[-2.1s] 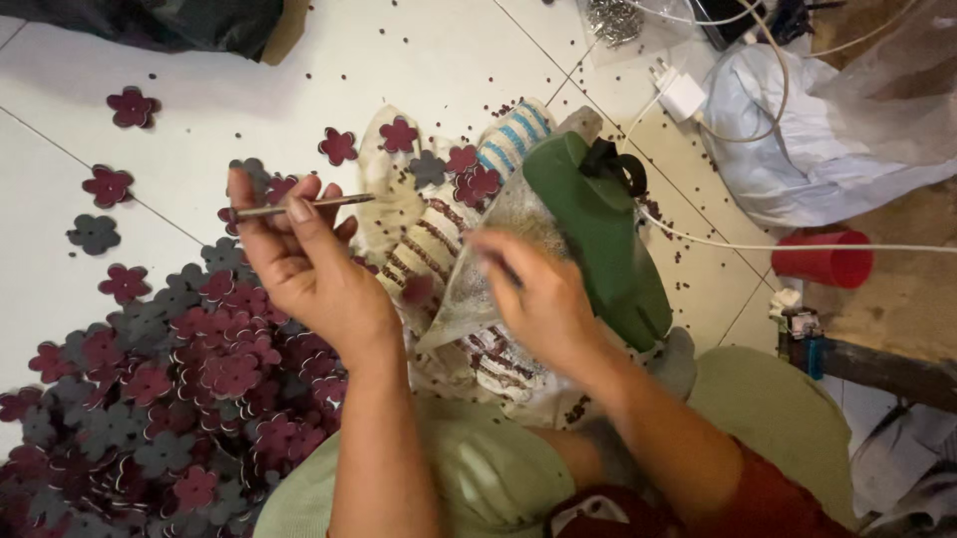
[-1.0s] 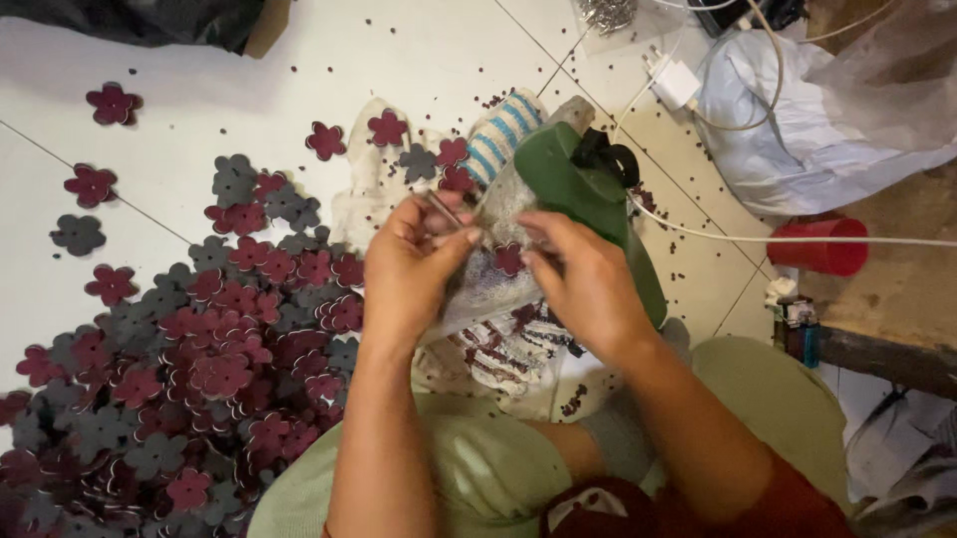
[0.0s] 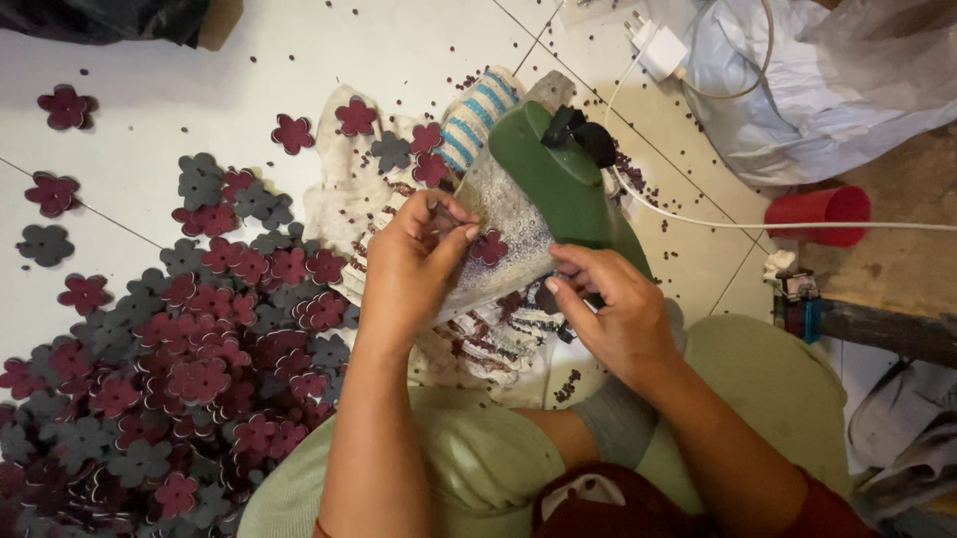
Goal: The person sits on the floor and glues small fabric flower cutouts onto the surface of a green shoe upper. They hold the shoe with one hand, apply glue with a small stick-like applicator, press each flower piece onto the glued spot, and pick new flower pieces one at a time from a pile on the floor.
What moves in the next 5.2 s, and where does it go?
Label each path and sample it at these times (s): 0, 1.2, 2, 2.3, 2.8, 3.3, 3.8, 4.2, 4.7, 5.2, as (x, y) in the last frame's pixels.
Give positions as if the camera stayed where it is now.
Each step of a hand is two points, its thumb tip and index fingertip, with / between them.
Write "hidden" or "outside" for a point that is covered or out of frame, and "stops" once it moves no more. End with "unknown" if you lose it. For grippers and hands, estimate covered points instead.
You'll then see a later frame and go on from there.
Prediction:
green shoe last: (565, 197) (730, 278) (555, 273) (612, 265) (584, 258) (545, 194) stops
thin metal punch: (449, 218) (523, 230) hidden hidden hidden (488, 222) (458, 194) (206, 258) (316, 190) (453, 209)
maroon flower cutout: (487, 247) (487, 247) (487, 247) (487, 247) (487, 247) (487, 247) (526, 247) hidden hidden hidden
maroon flower cutout with grey back: (429, 169) (429, 169) (429, 169) (429, 169) (429, 169) (429, 169) (429, 169) (429, 169) (464, 211) (494, 247)
left hand: (470, 233)/(463, 219) (505, 251)/(504, 238) (514, 250)/(515, 232) (518, 253)/(522, 233) (514, 252)/(518, 234) (502, 240)/(508, 224) (468, 199)/(462, 206) (224, 235)/(171, 214) (296, 179)/(302, 148) (474, 220)/(477, 203)
right hand: (552, 287)/(557, 249) (611, 362)/(657, 270) (596, 369)/(644, 257) (622, 384)/(672, 283) (591, 359)/(638, 263) (579, 262)/(619, 206) (555, 249)/(566, 227) (427, 284)/(410, 246) (463, 175)/(446, 162) (538, 284)/(521, 252)

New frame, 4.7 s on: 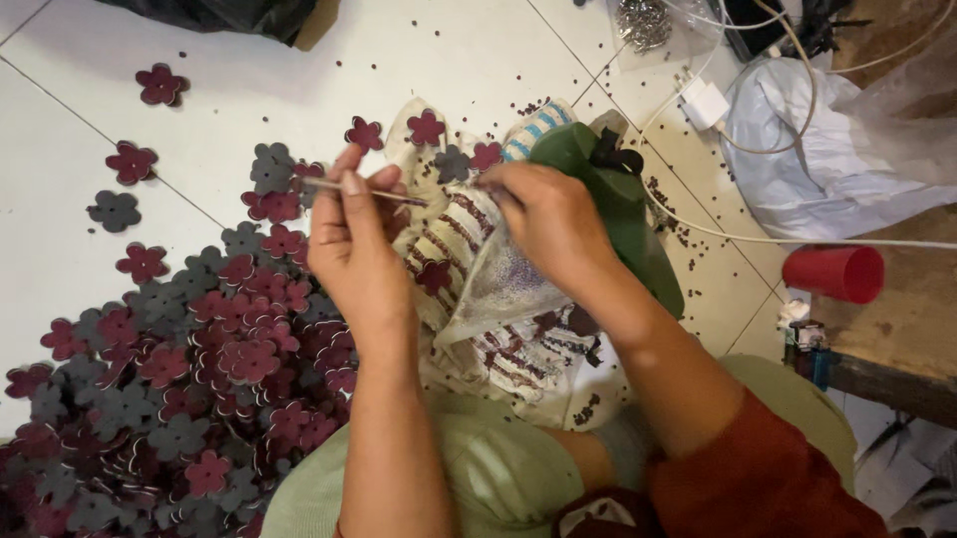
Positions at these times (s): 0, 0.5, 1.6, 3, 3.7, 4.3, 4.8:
green shoe last: (616, 217) (616, 217) (616, 217) (897, 394) (889, 324) (591, 221) (590, 212)
thin metal punch: (363, 191) (485, 226) (519, 250) (556, 258) (565, 252) (521, 230) (527, 240)
maroon flower cutout with grey back: (503, 226) (524, 265) hidden hidden hidden (533, 262) (563, 270)
left hand: (348, 178)/(355, 150) (504, 239)/(507, 223) (524, 265)/(531, 250) (547, 269)/(552, 247) (550, 267)/(554, 247) (531, 252)/(534, 244) (552, 258)/(561, 256)
right hand: (500, 195)/(486, 180) (559, 307)/(548, 274) (581, 305)/(623, 259) (701, 418)/(822, 327) (685, 395)/(774, 313) (580, 314)/(657, 220) (577, 273)/(589, 255)

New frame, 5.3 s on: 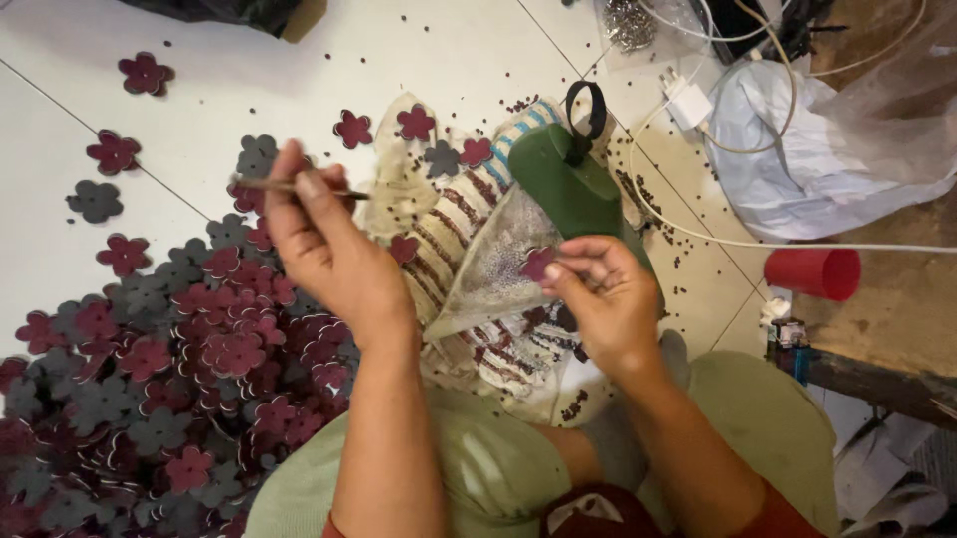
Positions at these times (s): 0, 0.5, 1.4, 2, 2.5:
thin metal punch: (302, 188) (295, 197) (469, 218) (475, 226) (517, 250)
maroon flower cutout with grey back: (538, 265) (355, 155) stops
left hand: (307, 182)/(293, 149) (291, 192)/(254, 164) (498, 239)/(495, 225) (487, 244)/(490, 236) (507, 265)/(514, 247)
right hand: (553, 271)/(560, 249) (460, 145)/(457, 130) (590, 276)/(613, 228) (589, 287)/(623, 231) (552, 291)/(634, 200)

